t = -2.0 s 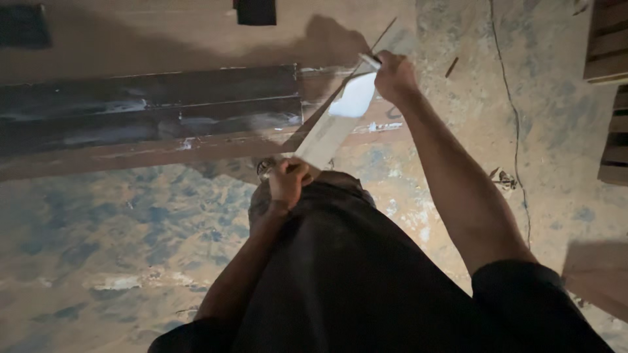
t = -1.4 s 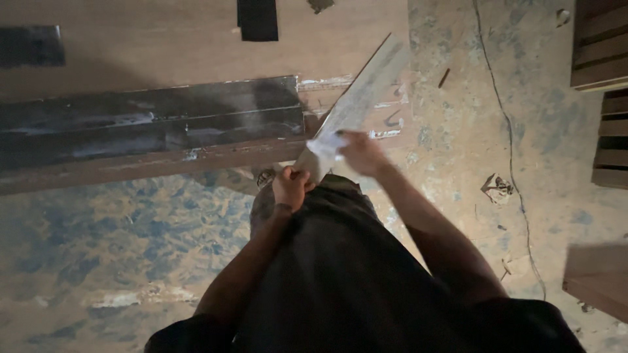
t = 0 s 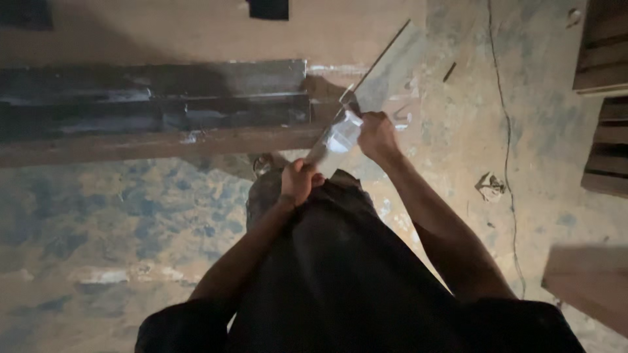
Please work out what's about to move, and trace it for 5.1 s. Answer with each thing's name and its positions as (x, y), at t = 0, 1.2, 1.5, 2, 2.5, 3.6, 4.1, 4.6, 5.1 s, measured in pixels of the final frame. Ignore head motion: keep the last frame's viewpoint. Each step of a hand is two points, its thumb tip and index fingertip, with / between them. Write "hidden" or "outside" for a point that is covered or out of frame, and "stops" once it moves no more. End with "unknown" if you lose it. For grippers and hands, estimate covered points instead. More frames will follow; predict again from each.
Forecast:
long grey laminate strip: (365, 96) (370, 102) (371, 104) (372, 125) (379, 130) (368, 118) (370, 81) (336, 58) (387, 105)
glue-covered spreader card: (351, 120) (346, 115) (327, 150) (354, 171) (386, 198) (380, 210) (389, 191) (440, 233) (385, 103)
left hand: (313, 161)/(317, 163) (310, 164)/(313, 161) (297, 154)/(320, 157) (335, 139)/(362, 161) (360, 145)/(384, 158) (352, 135)/(390, 134) (354, 153)/(381, 126) (322, 124)/(360, 116) (346, 165)/(392, 148)
right hand: (368, 124)/(365, 118) (363, 135)/(361, 126) (338, 156)/(337, 152) (370, 180)/(366, 173) (406, 203)/(388, 191) (383, 224)/(384, 204) (416, 199)/(395, 192) (437, 235)/(432, 232) (409, 125)/(397, 88)

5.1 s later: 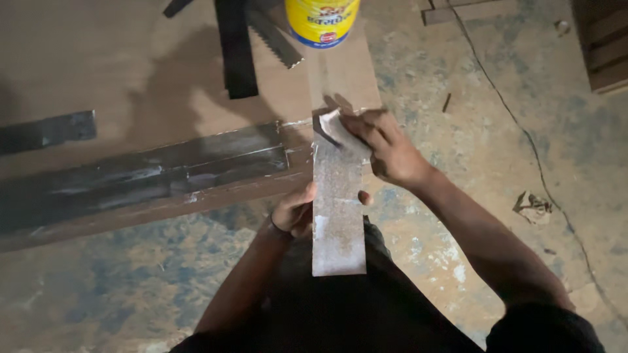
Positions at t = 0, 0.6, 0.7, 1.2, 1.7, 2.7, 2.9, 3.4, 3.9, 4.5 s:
long grey laminate strip: (336, 135) (304, 117) (297, 105) (291, 103) (273, 107) (274, 100) (303, 103) (276, 111) (325, 126) (301, 134)
glue-covered spreader card: (343, 135) (361, 155) (334, 174) (329, 173) (343, 225) (375, 189) (347, 186) (438, 193) (505, 186) (542, 152)
left hand: (309, 189)/(356, 170) (301, 173)/(330, 159) (293, 167)/(325, 164) (291, 167)/(317, 152) (278, 161)/(302, 143) (274, 160)/(306, 145) (292, 166)/(325, 147) (280, 151)/(304, 127) (364, 149)/(359, 147) (362, 132)/(353, 130)
right hand: (372, 149)/(347, 122) (382, 159)/(360, 160) (365, 173)/(346, 169) (349, 180)/(339, 175) (364, 214)/(342, 200) (384, 191)/(370, 188) (382, 178)/(355, 180) (441, 202)/(432, 195) (512, 197)/(505, 193) (544, 163)/(544, 154)

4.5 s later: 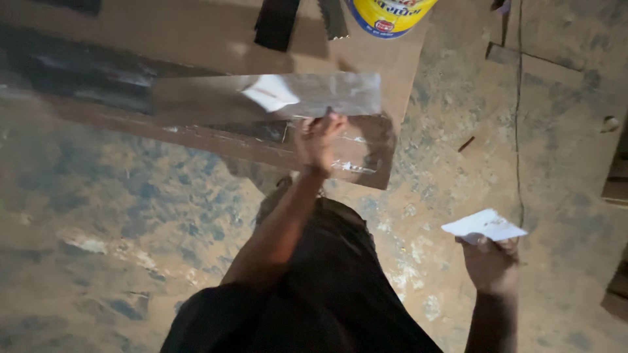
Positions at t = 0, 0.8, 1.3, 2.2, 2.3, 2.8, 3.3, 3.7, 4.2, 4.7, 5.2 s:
long grey laminate strip: (270, 96) (345, 130) (389, 113) (376, 112) (376, 112) (359, 117) (363, 114) (369, 124) (371, 118) (375, 114) (376, 111)
glue-covered spreader card: (484, 227) (574, 173) (590, 147) (472, 98) (449, 95) (388, 120) (351, 141) (388, 94) (362, 136) (370, 135) (384, 116)
left hand: (327, 123)/(321, 116) (406, 121)/(409, 127) (438, 82)/(436, 84) (370, 268)/(362, 267) (362, 277)/(357, 275) (321, 172)/(307, 153) (330, 165)/(311, 155) (336, 181)/(335, 182) (340, 178)/(341, 167) (339, 173)/(344, 168) (338, 172)/(342, 169)
right hand: (480, 239)/(484, 230) (574, 189)/(579, 175) (600, 152)/(591, 141) (485, 108)/(471, 89) (461, 107)/(449, 89) (397, 125)/(396, 117) (369, 166)/(363, 161) (398, 99)/(397, 98) (373, 142)/(371, 139) (385, 143)/(377, 135) (397, 126)/(397, 122)

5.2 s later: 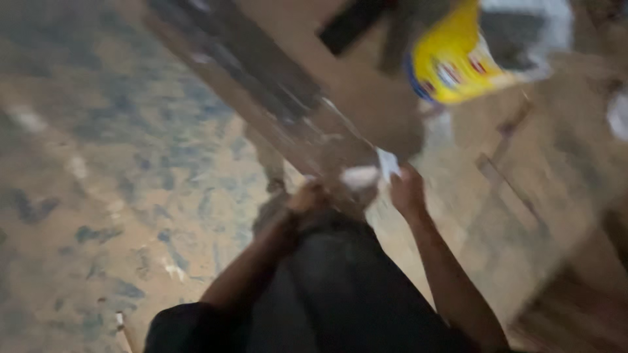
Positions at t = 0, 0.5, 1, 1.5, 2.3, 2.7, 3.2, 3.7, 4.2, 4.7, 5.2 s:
long grey laminate strip: (385, 155) (422, 177) (374, 155) (377, 159) (386, 155) (386, 155) (386, 156) (388, 157) (380, 169) (371, 162) (354, 157)
glue-covered spreader card: (389, 164) (378, 160) (367, 157) (372, 159) (347, 172) (363, 172) (370, 171) (354, 186) (363, 216) (354, 237) (354, 251)
left hand: (323, 187)/(327, 186) (295, 177)/(297, 175) (317, 197)/(318, 195) (264, 140)/(272, 138) (331, 196)/(331, 187) (329, 192)/(329, 197) (326, 190)/(327, 194) (319, 178)/(332, 187) (348, 182)/(373, 206) (352, 185)/(366, 200) (339, 193)/(360, 211)

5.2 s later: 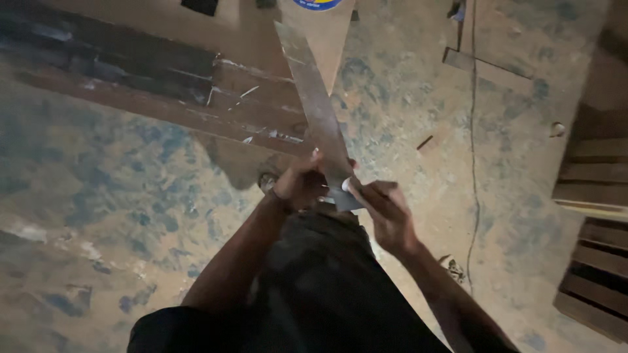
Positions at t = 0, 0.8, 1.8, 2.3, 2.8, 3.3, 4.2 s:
long grey laminate strip: (317, 113) (317, 124) (281, 107) (271, 117) (311, 113) (228, 136) (36, 38)
glue-covered spreader card: (361, 196) (351, 215) (368, 207) (362, 216) (354, 213) (320, 241) (168, 155)
left hand: (316, 151)/(347, 158) (319, 192)/(335, 173) (311, 172)/(324, 151) (302, 179)/(323, 157) (316, 191)/(335, 174) (238, 176)/(271, 160) (68, 153)/(86, 119)
right hand: (370, 204)/(364, 186) (366, 223)/(355, 213) (366, 212)/(364, 199) (364, 214)/(355, 203) (377, 215)/(357, 209) (332, 232)/(320, 240) (178, 160)/(169, 139)

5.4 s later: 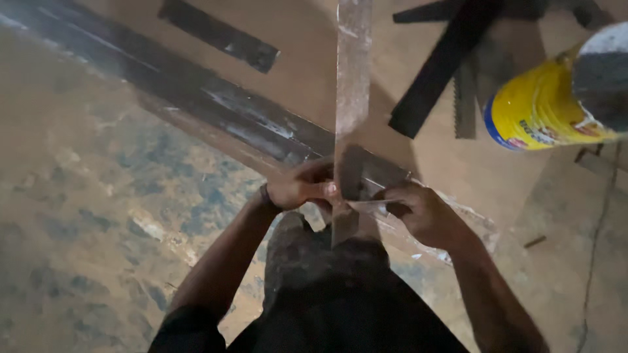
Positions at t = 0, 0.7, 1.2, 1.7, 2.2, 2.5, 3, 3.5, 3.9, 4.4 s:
long grey laminate strip: (352, 98) (307, 14) (307, 0) outside outside outside outside outside outside hidden
glue-covered spreader card: (371, 203) (341, 193) (373, 155) (387, 136) (393, 136) (374, 132) (352, 124) (323, 121) (375, 192) (453, 281)
left hand: (333, 188)/(349, 163) (293, 81)/(326, 80) (281, 91)/(325, 91) (248, 61)/(286, 57) (149, 9)/(185, 20) outside (122, 3)/(129, 15) (158, 24)/(145, 27) (260, 204)/(268, 201) (395, 152)/(392, 134)
right hand: (389, 211)/(376, 197) (346, 199)/(337, 188) (371, 168)/(376, 151) (389, 145)/(391, 131) (396, 141)/(401, 127) (379, 137)/(383, 122) (355, 128)/(361, 116) (323, 131)/(335, 116) (372, 203)/(391, 187) (448, 294)/(467, 278)

